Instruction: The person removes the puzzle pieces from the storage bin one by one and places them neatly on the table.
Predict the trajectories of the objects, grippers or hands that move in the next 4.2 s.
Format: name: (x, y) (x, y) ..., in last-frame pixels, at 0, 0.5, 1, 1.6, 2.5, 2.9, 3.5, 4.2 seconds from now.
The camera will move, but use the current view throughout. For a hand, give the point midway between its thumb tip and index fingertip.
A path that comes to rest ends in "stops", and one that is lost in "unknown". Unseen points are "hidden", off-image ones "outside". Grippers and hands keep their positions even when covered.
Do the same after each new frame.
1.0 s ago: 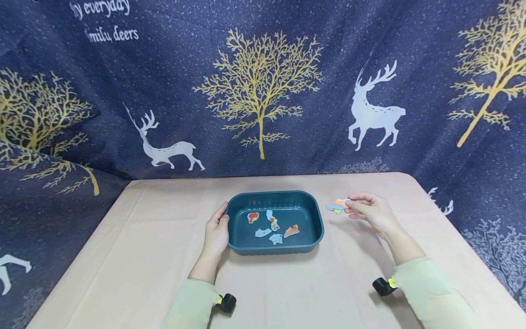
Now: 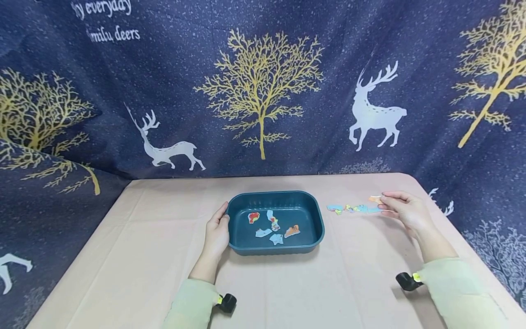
small orange puzzle piece: (376, 199) (386, 202) (391, 203) (392, 206) (393, 207) hidden hidden (392, 208)
right hand: (383, 197) (394, 198) (395, 199) (399, 200) (402, 202) (391, 201) (366, 198) (334, 195)

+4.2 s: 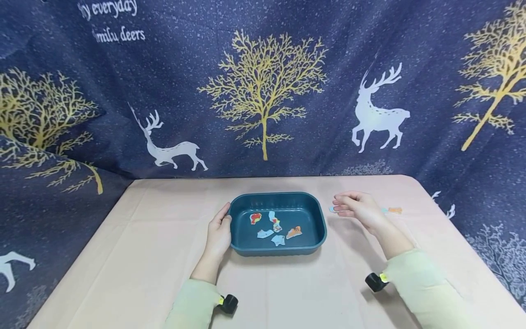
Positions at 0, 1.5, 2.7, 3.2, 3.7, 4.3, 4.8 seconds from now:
right hand: (337, 197) (290, 199) (273, 226) (272, 222) (279, 216) (283, 215) (288, 213)

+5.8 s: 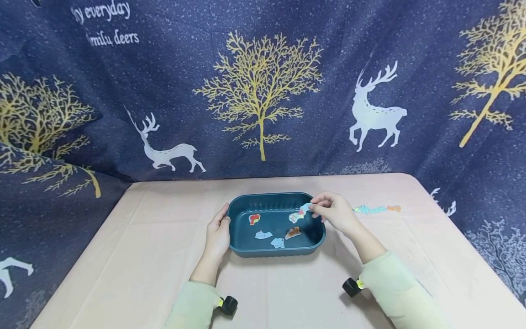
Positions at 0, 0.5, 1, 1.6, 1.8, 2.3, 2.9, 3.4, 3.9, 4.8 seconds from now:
long multicolored puzzle piece: (301, 213) (312, 213) (325, 207) (339, 203) (340, 204) (339, 212) (341, 217) stops
right hand: (309, 206) (325, 208) (336, 201) (349, 199) (350, 202) (350, 209) (350, 215) (351, 216) (356, 212) (356, 208)

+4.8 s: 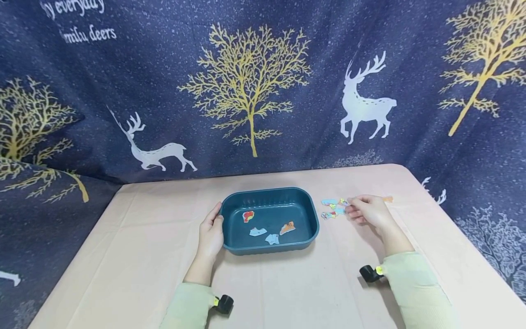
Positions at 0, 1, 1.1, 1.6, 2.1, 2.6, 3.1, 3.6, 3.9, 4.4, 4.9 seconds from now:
right hand: (349, 202) (331, 195) (329, 195) (316, 195) (295, 195) (276, 204) (266, 220) (268, 234) (270, 238) (272, 234) (271, 232)

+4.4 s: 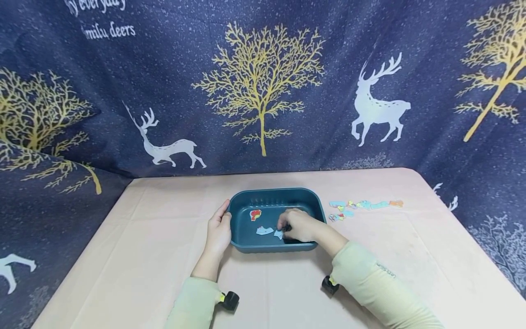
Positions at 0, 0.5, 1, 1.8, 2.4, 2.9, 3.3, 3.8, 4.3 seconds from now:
star-shaped light blue puzzle piece: (279, 234) (280, 232) (279, 227) (292, 219) (315, 210) (331, 204) (338, 201) (349, 200) (358, 204)
right hand: (280, 234) (279, 231) (278, 226) (292, 218) (317, 210) (332, 203) (342, 199) (353, 197) (362, 202)

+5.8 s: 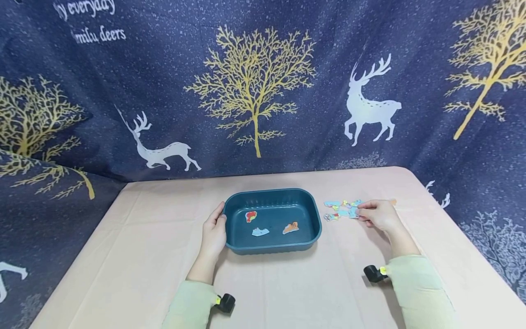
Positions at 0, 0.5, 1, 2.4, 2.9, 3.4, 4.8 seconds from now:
right hand: (358, 209) (360, 206) (357, 201) (311, 196) (288, 202) (280, 213) (283, 228)

